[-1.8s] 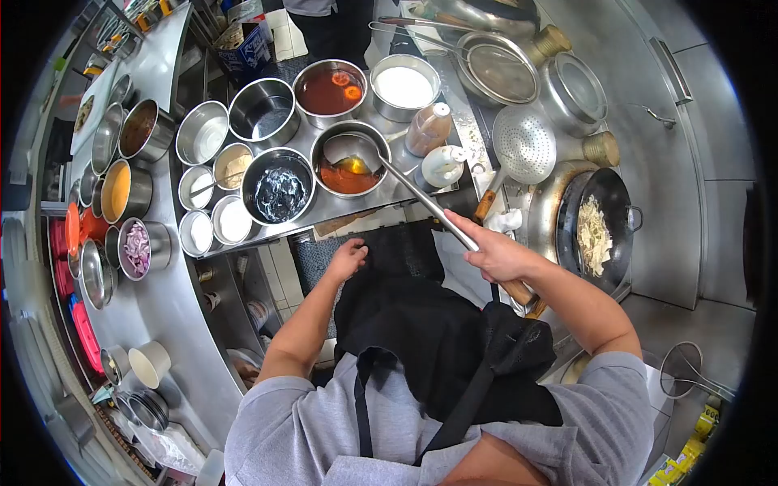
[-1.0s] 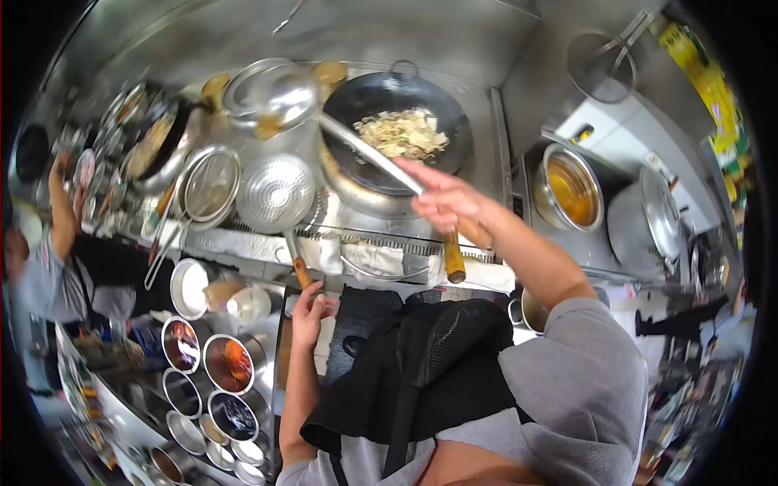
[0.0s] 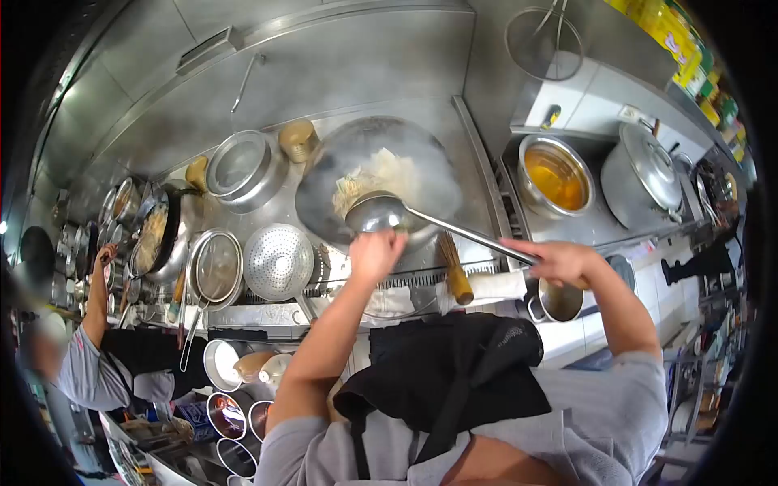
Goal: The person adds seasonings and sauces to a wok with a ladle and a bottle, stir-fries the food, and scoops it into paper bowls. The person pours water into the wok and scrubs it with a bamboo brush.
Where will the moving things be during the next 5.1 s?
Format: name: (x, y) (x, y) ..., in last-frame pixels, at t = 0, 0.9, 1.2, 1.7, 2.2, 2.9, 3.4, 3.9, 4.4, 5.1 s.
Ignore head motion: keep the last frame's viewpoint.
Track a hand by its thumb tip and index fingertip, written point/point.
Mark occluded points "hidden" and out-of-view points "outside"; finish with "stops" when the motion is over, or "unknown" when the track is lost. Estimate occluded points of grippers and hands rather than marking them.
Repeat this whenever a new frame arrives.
long steel ladle with wooden handle: (447, 227) (451, 202) (426, 203) (429, 197) (392, 166) (246, 479) (240, 471) (253, 477) (254, 470) (274, 483)
black wok: (377, 186) (377, 208) (376, 189) (373, 173) (359, 183) stops
left hand: (404, 237)/(391, 249) (403, 276)/(387, 276) (408, 272)/(396, 274) (400, 231)/(390, 234) (326, 452)/(320, 451) outside outside outside outside outside
right hand: (539, 280)/(505, 243) (522, 266)/(498, 226) (493, 258)/(465, 228) (491, 256)/(479, 225) (454, 213)/(437, 191) (286, 481)/(273, 469) (280, 475)/(260, 458) (287, 478)/(271, 466) (291, 472)/(272, 458) (300, 479)/(282, 468)

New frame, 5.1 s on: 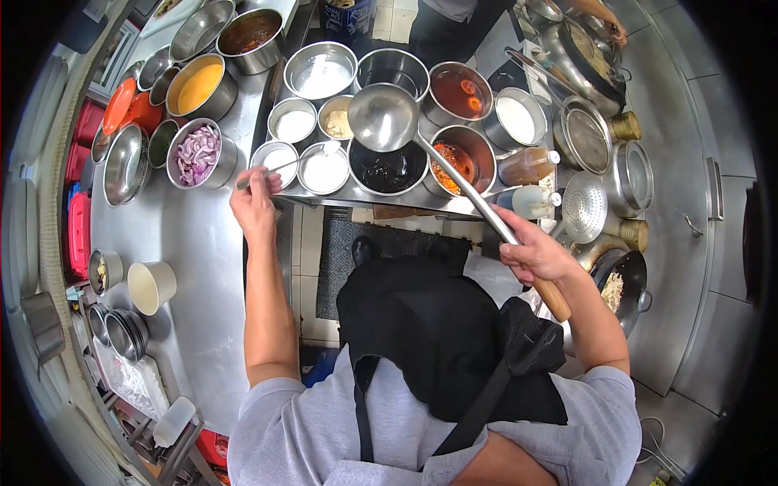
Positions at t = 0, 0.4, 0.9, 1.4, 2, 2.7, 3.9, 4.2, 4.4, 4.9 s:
long steel ladle with wooden handle: (455, 176) (464, 176) (479, 170) (468, 163) (491, 143) (493, 159) (464, 211) (481, 193) (484, 191) (497, 196)
small metal seasoning spoon: (299, 159) (282, 117) (281, 124) (260, 135) (333, 114) (329, 122) (291, 141) stops
left hand: (256, 171)/(265, 170) (268, 117)/(269, 117) (257, 125)/(264, 125) (233, 145)/(242, 143) (321, 106)/(320, 107) (295, 124)/(302, 125) (266, 170)/(250, 160) (273, 166)/(261, 155) (282, 168)/(276, 157) (301, 166)/(295, 153)
right hand: (503, 251)/(491, 208) (506, 251)/(493, 209) (513, 247)/(505, 205) (505, 236)/(495, 194) (524, 228)/(515, 182) (522, 236)/(515, 192) (505, 278)/(493, 228) (528, 286)/(519, 230) (538, 288)/(521, 235) (553, 297)/(536, 242)

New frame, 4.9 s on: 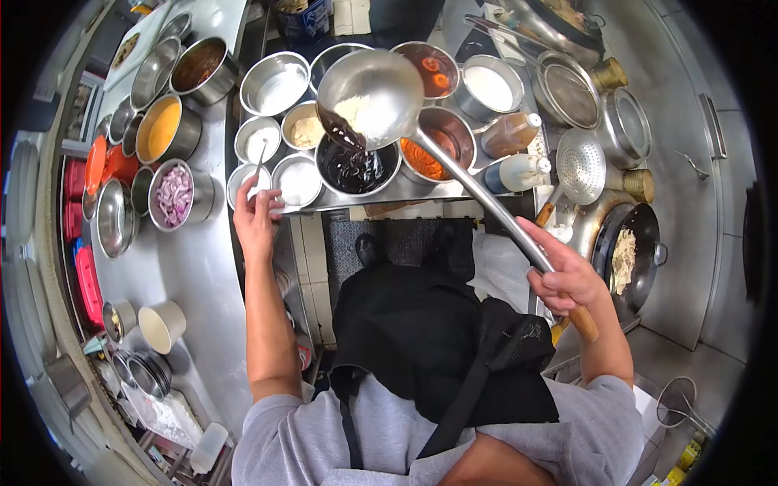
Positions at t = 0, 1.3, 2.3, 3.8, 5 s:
long steel ladle with wooden handle: (466, 180) (622, 317) (643, 297) (405, 92) (667, 278)
black wok: (630, 259) (640, 280) (624, 262) stops
left hand: (265, 189)/(258, 176) (620, 309)/(619, 304) (615, 299)/(630, 295) (334, 272)/(334, 262) (512, 213)/(502, 171)
right hand: (546, 284)/(521, 222) (585, 360)/(604, 351) (601, 353)/(611, 337) (448, 153)/(438, 108) (650, 354)/(654, 316)

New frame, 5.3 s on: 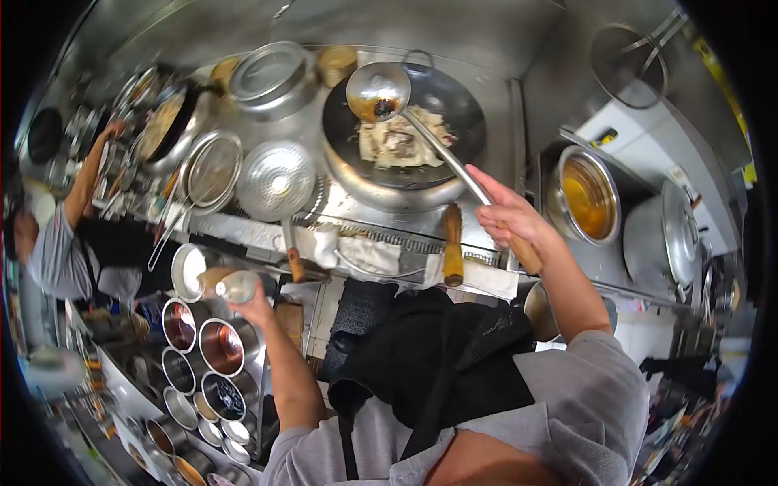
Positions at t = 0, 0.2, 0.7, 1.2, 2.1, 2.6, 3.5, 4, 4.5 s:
long steel ladle with wooden handle: (441, 151) (470, 146) (468, 163) (464, 183) (464, 156) (456, 139) (455, 174) (455, 188) (461, 165)
pale translucent squeeze bottle: (241, 288) (224, 282) (310, 134) (370, 119) (239, 252) (245, 286) stops
dark brown sauce squeeze bottle: (214, 279) (214, 279) (214, 279) (214, 279) (214, 279) (214, 279) (251, 149) (333, 103) (337, 129)
left hand: (258, 282)/(226, 297) (242, 277)/(207, 283) (317, 145)/(303, 113) (363, 139)/(368, 104) (254, 254)/(220, 238) (251, 296)/(225, 293) (276, 128)/(276, 123) (388, 107)/(385, 109) (348, 111)/(344, 107)
right hand: (482, 215)/(470, 172) (493, 208)/(487, 165) (482, 231)/(484, 189) (474, 254)/(477, 213) (479, 201)/(475, 172) (481, 203)/(477, 160) (469, 235)/(469, 194) (471, 258)/(470, 215) (469, 234)/(475, 196)

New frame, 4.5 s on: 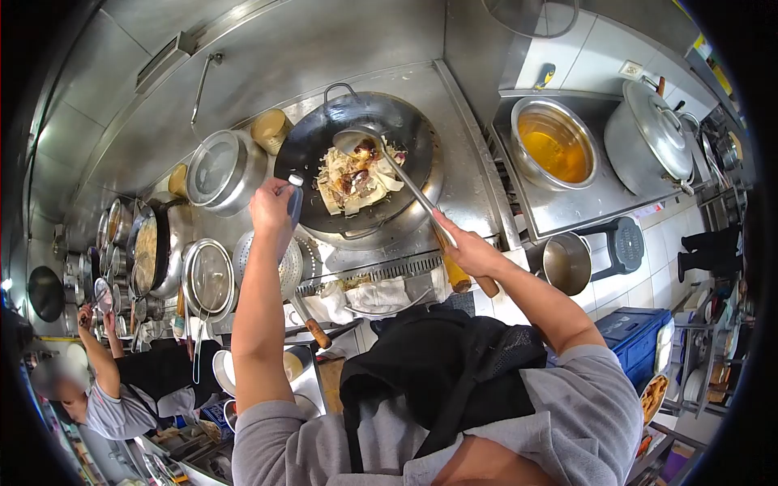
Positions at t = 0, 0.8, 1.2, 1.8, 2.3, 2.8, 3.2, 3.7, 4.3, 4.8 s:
long steel ladle with wooden handle: (413, 188) (431, 210) (423, 198) (423, 195) (405, 123) (415, 167) (415, 192) (410, 222) (584, 328) (571, 299)
dark brown sauce squeeze bottle: (289, 209) (277, 159) (235, 141) (250, 175) (230, 354) (256, 391) (260, 384) stops
left hand: (291, 188)/(286, 185) (337, 141)/(335, 148) (300, 124)/(304, 126) (289, 139)/(284, 138) (206, 341)/(204, 342) (249, 398)/(234, 405) (385, 228)/(380, 221) (380, 234)/(373, 231) (376, 235)/(374, 228) (370, 232)/(367, 226)
right hand: (449, 249)/(440, 210) (469, 268)/(455, 227) (458, 252)/(443, 212) (464, 252)/(447, 210) (478, 198)/(450, 142) (475, 235)/(460, 197) (468, 268)/(460, 231) (447, 306)/(444, 267) (560, 363)/(575, 347) (560, 325)/(570, 308)

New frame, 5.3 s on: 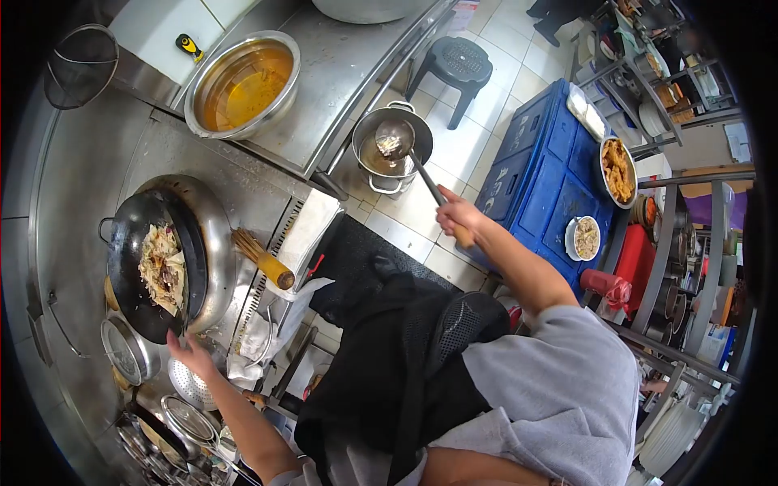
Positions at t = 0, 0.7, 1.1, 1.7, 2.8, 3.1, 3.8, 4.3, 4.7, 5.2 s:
long steel ladle with wooden handle: (424, 176) (274, 272) (216, 289) (156, 307) (158, 302) (177, 319) (173, 316) (180, 302) (165, 322) (153, 291)
black wok: (154, 265) (154, 265) (154, 265) (154, 265) (173, 285) (160, 282) (155, 273) (158, 275) (171, 292) (159, 279)
white cloth: (243, 368) (235, 367) (238, 365) (198, 375) (233, 354) (193, 340) (189, 334) (194, 332) (204, 358) (196, 340)
left hand: (187, 330)/(172, 326) (240, 368)/(223, 377) (238, 370)/(225, 368) (182, 383)/(189, 372) (217, 350)/(217, 347) (182, 344)/(186, 339) (178, 335)/(182, 333) (185, 332)/(188, 330) (192, 359)/(194, 357) (183, 341)/(188, 338)
right hand: (439, 213)/(439, 187) (379, 336)/(350, 286) (291, 357)/(272, 301) (194, 328)/(178, 294) (230, 295)/(188, 296) (261, 312)/(209, 309) (233, 303)/(192, 296) (248, 287)/(200, 289) (236, 319)/(190, 306) (201, 282)/(170, 269)

